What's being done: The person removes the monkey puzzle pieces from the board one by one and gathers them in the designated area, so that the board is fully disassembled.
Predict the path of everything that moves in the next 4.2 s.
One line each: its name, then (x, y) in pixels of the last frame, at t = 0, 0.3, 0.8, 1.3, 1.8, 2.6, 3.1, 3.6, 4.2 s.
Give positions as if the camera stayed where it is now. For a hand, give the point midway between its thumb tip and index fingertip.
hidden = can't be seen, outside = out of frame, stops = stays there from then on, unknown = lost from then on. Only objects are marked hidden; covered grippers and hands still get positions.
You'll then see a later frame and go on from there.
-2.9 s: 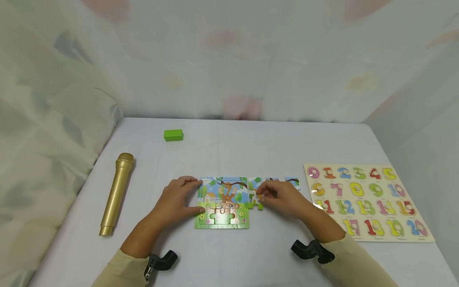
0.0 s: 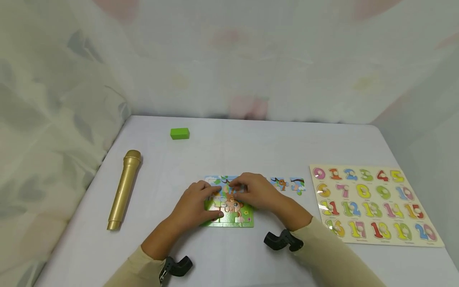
puzzle piece with monkey body: (228, 200) (227, 200) (228, 199) (229, 199) (228, 201) (231, 202) (240, 204) (250, 204) (264, 204)
right hand: (226, 192) (223, 193) (226, 194) (228, 194) (223, 193) (227, 190) (237, 191) (246, 193) (262, 194)

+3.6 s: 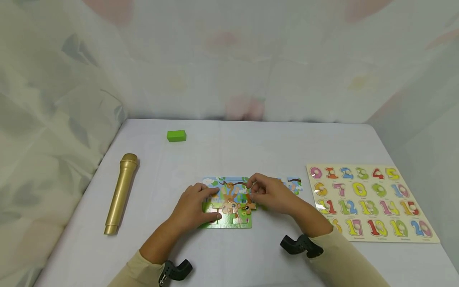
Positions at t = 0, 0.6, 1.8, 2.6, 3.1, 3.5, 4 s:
puzzle piece with monkey body: (248, 205) (262, 205) (278, 204) (278, 204) (278, 204) (278, 204) hidden
left hand: (214, 204) (214, 204) (214, 205) (214, 204) (214, 203) (215, 203) (225, 204)
right hand: (244, 193) (260, 194) (275, 196) (274, 197) (274, 197) (273, 195) (257, 194)

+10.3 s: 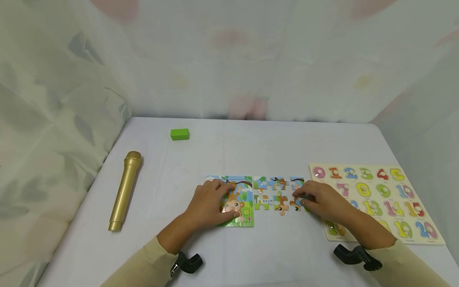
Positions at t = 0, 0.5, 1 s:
left hand: (232, 202) (228, 205) (215, 206)
right hand: (294, 201) (288, 200) (264, 199)

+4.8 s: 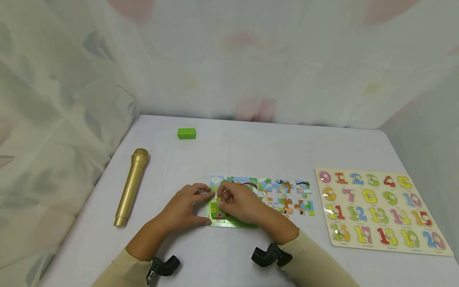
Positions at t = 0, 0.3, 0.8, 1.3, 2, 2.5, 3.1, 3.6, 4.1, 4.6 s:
green corner puzzle piece with flowers: (218, 210) (224, 212) (238, 214) (253, 216) (268, 224) (267, 226) (267, 226) (266, 230) stops
left hand: (207, 208) (207, 208) (207, 209) (207, 209) (207, 209) (207, 208) (207, 208) (207, 209) (217, 210) (224, 212)
right hand: (213, 203) (219, 204) (235, 207) (250, 210) (265, 219) (264, 219) (263, 220) (267, 204) (247, 200) (231, 210)

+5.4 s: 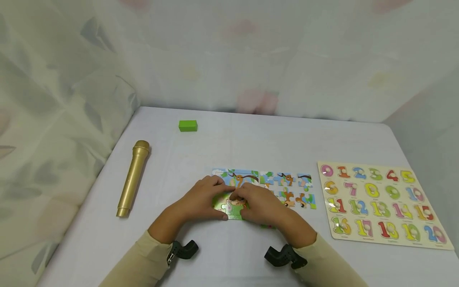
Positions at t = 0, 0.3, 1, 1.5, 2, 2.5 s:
green edge puzzle piece with pink flower: (234, 209) (233, 208) (233, 208) (232, 207) (234, 209) (244, 209)
right hand: (233, 207) (232, 207) (230, 205) (230, 204) (232, 205) (242, 204)

